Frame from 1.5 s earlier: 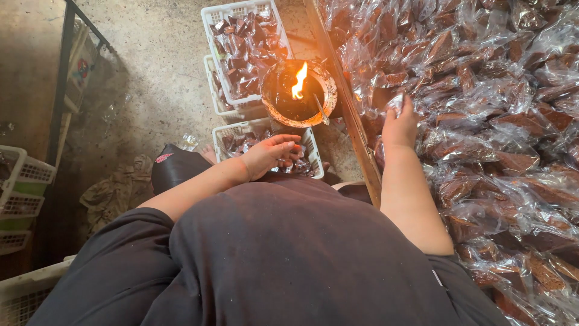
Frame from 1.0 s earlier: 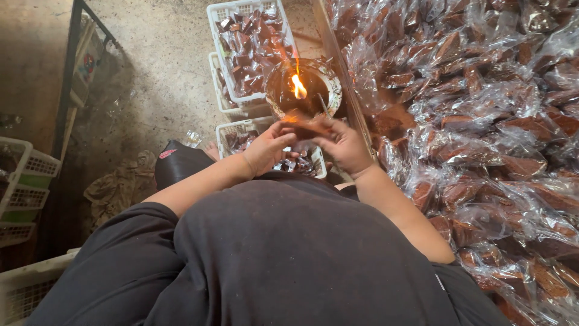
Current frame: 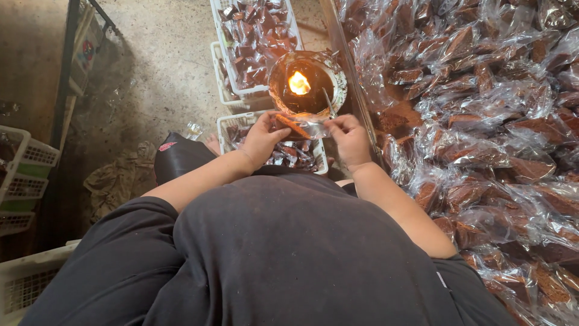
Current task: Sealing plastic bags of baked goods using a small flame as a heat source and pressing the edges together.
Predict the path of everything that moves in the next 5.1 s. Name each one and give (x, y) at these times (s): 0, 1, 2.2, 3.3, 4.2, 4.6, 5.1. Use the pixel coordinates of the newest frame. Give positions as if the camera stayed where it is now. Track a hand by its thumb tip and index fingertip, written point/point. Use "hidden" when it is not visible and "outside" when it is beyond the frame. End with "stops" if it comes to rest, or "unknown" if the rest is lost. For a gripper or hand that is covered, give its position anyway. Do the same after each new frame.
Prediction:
brown cake slice in clear bag: (297, 128) (301, 142) (309, 136) hidden hidden hidden hidden
clear plastic bag: hidden hidden hidden (368, 74) (273, 118) (278, 125) (295, 128)
brown cake slice: (398, 118) (398, 118) (398, 118) hidden (390, 111) (307, 143) (303, 135)
left hand: (289, 131)/(284, 111) (292, 133)/(288, 132) (311, 145)/(310, 145) (295, 134)/(296, 130) (251, 98)/(253, 90) (255, 103)/(258, 94) (295, 137)/(287, 109)
right hand: (323, 126)/(328, 126) (316, 140)/(311, 128) (321, 123)/(318, 125) (358, 111)/(359, 101) (374, 120)/(396, 110) (310, 150)/(323, 109) (308, 144)/(310, 129)

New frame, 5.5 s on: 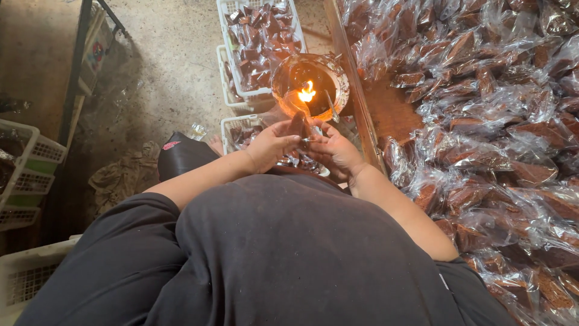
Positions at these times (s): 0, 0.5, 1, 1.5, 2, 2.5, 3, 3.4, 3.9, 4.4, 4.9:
clear plastic bag: (299, 125) (306, 121) (306, 136) (298, 143) (306, 146) (309, 141) (301, 120) (314, 130) (307, 147) hidden hidden
brown cake slice: (299, 129) (305, 124) (294, 140) (295, 147) (302, 152) (307, 147) (298, 133) (310, 139) (307, 153) hidden hidden
left hand: (302, 138)/(300, 119) (313, 155)/(313, 145) (295, 136)/(294, 125) (296, 137)/(296, 134) (298, 143)/(294, 141) (300, 150)/(302, 126) (302, 123)/(313, 132) (311, 140)/(317, 144) (305, 145)/(304, 137) (279, 135)/(271, 127) (280, 137)/(280, 134)
right hand: (308, 144)/(311, 120) (317, 145)/(315, 137) (347, 114)/(333, 127) (316, 135)/(304, 125) (318, 131)/(317, 115) (317, 130)/(317, 135) (343, 111)/(341, 111) (327, 120)/(321, 118) (311, 137)/(312, 146) (423, 134)/(437, 123) (452, 130)/(451, 131)

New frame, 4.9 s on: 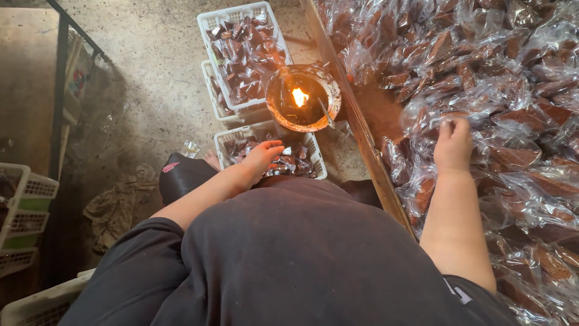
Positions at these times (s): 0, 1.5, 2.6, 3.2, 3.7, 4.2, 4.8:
brown cake slice in clear bag: (430, 120) (296, 157) (300, 149) (301, 128) (293, 137) (286, 155) hidden
left hand: (283, 148)/(281, 143) (290, 139)/(306, 136) (302, 161)/(298, 143) (296, 140)/(300, 148) (284, 139)/(279, 128) (285, 144)/(283, 140) (282, 147)/(277, 140)
right hand: (446, 123)/(445, 125) (304, 161)/(300, 160) (310, 138)/(313, 137) (304, 115)/(305, 120) (308, 124)/(309, 131) (326, 131)/(327, 142) (400, 133)/(419, 126)

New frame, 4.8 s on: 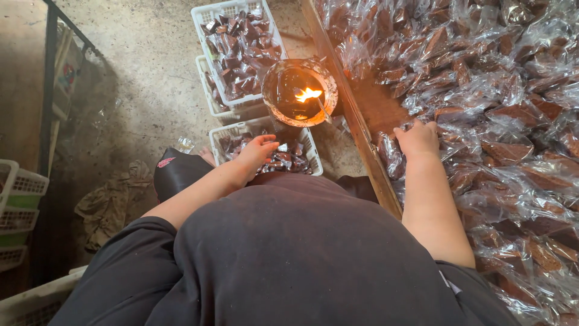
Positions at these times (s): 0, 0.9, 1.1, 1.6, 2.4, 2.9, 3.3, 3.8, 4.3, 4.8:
brown cake slice in clear bag: hidden (431, 119) (444, 118) (296, 151) (289, 141) (292, 136) (290, 148) (293, 151) (297, 149) (290, 142)
left hand: (278, 143)/(272, 136) (276, 145)/(272, 140) (276, 142)/(277, 138) (294, 147)/(294, 139) (292, 149)/(287, 127) (291, 146)/(288, 129) (286, 138)/(286, 138) (290, 143)/(286, 144) (298, 165)/(296, 143) (291, 161)/(283, 155)
right hand: (395, 129)/(414, 122) (420, 124)/(426, 122) (455, 106)/(459, 103) (302, 168)/(299, 144) (316, 136)/(313, 138) (309, 146)/(305, 137) (306, 145)/(297, 130) (307, 142)/(304, 133) (309, 134)/(307, 141) (314, 120)/(305, 111)

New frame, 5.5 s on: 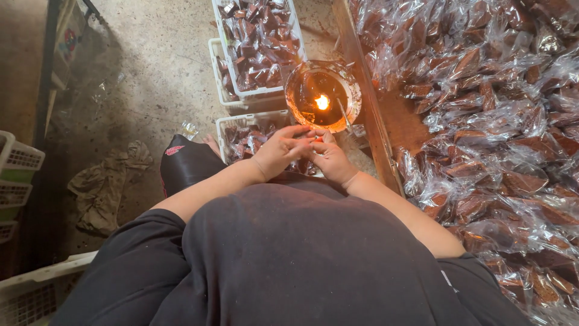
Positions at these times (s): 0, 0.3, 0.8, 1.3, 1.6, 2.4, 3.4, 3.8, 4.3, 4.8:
brown cake slice in clear bag: (309, 141) (310, 138) (326, 132) (308, 155) (268, 143) hidden hidden hidden hidden hidden
brown cake slice in clear bag: hidden hidden hidden hidden hidden hidden hidden (425, 140) (378, 154) (319, 147)
left hand: (308, 146)/(312, 141) (285, 121)/(291, 115) (295, 134)/(296, 137) (306, 153)/(303, 143) (269, 137)/(257, 133) (239, 142)/(220, 139) (232, 140)/(234, 142) (232, 141)/(233, 143) (328, 159)/(326, 129) (321, 156)/(316, 140)
right hand: (302, 153)/(301, 155) (314, 141)/(312, 144) (329, 118)/(328, 125) (315, 144)/(320, 158) (367, 131)/(368, 131) (424, 195)/(453, 173) (395, 143)/(418, 117) (427, 147)/(435, 142) (366, 162)/(366, 135) (341, 140)/(341, 140)

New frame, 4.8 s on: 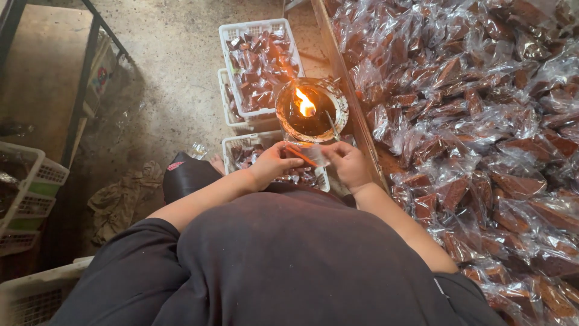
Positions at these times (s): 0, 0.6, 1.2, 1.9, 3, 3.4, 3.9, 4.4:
brown cake slice in clear bag: (303, 156) (298, 153) (308, 152) (310, 161) (303, 144) (316, 155) (312, 167) hidden
left hand: (304, 163)/(301, 148) (302, 164)/(296, 143) (300, 154)/(297, 154) (309, 177)/(308, 151) (310, 142)/(313, 148) (320, 168)/(319, 164) (306, 158)/(307, 156) (296, 159)/(289, 153)
right hand: (325, 148)/(325, 148) (314, 155)/(316, 153) (330, 145)/(343, 120) (318, 151)/(322, 158) (350, 134)/(345, 131) (324, 143)/(320, 143) (318, 151)/(319, 160) (368, 136)/(377, 130)

